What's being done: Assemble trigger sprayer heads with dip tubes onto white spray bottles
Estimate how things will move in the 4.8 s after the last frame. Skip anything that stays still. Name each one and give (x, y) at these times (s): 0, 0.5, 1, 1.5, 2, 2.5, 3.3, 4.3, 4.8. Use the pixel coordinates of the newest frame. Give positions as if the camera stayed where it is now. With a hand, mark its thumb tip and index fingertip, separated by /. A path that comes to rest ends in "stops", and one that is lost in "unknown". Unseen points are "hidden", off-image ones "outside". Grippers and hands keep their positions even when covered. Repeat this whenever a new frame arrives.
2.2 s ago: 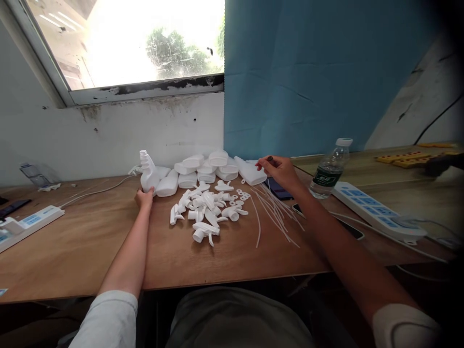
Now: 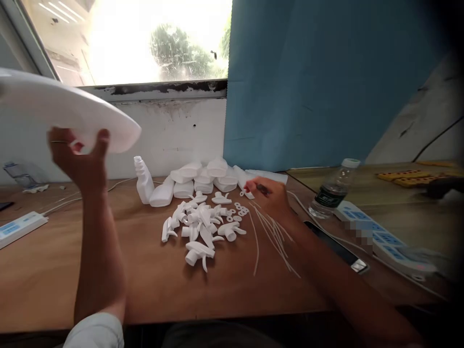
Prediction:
white spray bottle: (72, 111) (194, 167) (212, 175) (207, 180) (157, 173) (126, 181) (127, 191) stops
white trigger sprayer head: hidden (243, 187) (256, 203) (249, 202) (263, 178) (252, 191) (245, 193) (156, 183) (194, 203)
thin white dip tube: hidden hidden hidden hidden (225, 159) (254, 158) (276, 138) (317, 224) hidden
small metal pick tool: (261, 189) hidden hidden hidden hidden hidden (263, 193) (276, 205) hidden
left hand: (105, 137)/(80, 135) (186, 169)/(199, 159) (203, 181)/(224, 176) (198, 181)/(211, 173) (149, 165)/(144, 154) (131, 184)/(119, 184) (181, 203)/(179, 197) (166, 192)/(157, 178) (199, 215)/(194, 197)
right hand: (249, 183)/(247, 192) (247, 179)/(230, 196) (245, 180)/(238, 192) (238, 193)/(240, 195) (258, 181)/(261, 172) (258, 180)/(256, 181) (245, 194)/(249, 193) (260, 194)/(255, 192) (273, 197)/(255, 182)

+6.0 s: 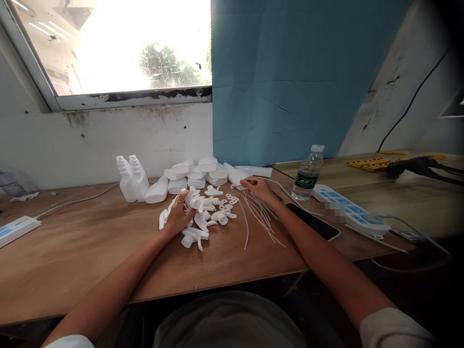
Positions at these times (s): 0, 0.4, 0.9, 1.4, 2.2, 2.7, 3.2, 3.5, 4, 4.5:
small metal pick tool: hidden hidden hidden (225, 192) (211, 206) (213, 202) (213, 210) (213, 213) (214, 199) (213, 201)
left hand: (195, 207)/(191, 193) (195, 207)/(192, 193) (194, 205)/(191, 192) (192, 204)/(186, 194) (193, 213)/(194, 206) (199, 211)/(193, 204) (197, 211)/(193, 205) (200, 212)/(194, 206) (190, 203)/(189, 198) (192, 206)/(191, 198)
right hand: (243, 181)/(242, 185) (239, 189)/(236, 190) (239, 185)/(240, 185) (213, 193)/(213, 195) (213, 205)/(216, 208) (214, 199)/(209, 204) (209, 215)/(200, 211) (204, 219)/(195, 215) (219, 198)/(211, 200) (213, 197)/(208, 202)

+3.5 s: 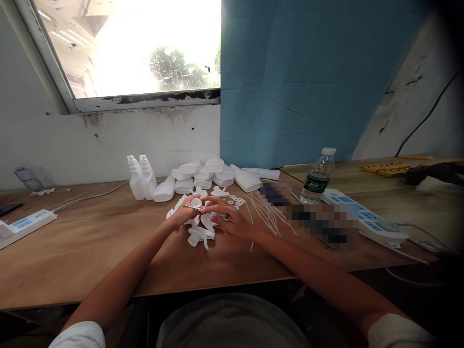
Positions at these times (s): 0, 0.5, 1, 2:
white trigger sprayer head: (196, 204) (192, 202) (196, 203) (168, 195)
small metal pick tool: (220, 214) (221, 200) (220, 201) (253, 182)
left hand: (207, 212)/(201, 206) (197, 203)/(195, 198) (199, 207)/(198, 199) (177, 194)/(169, 193)
right hand: (211, 219)/(202, 215) (226, 198)/(217, 201) (220, 197)/(215, 203) (244, 180)/(247, 188)

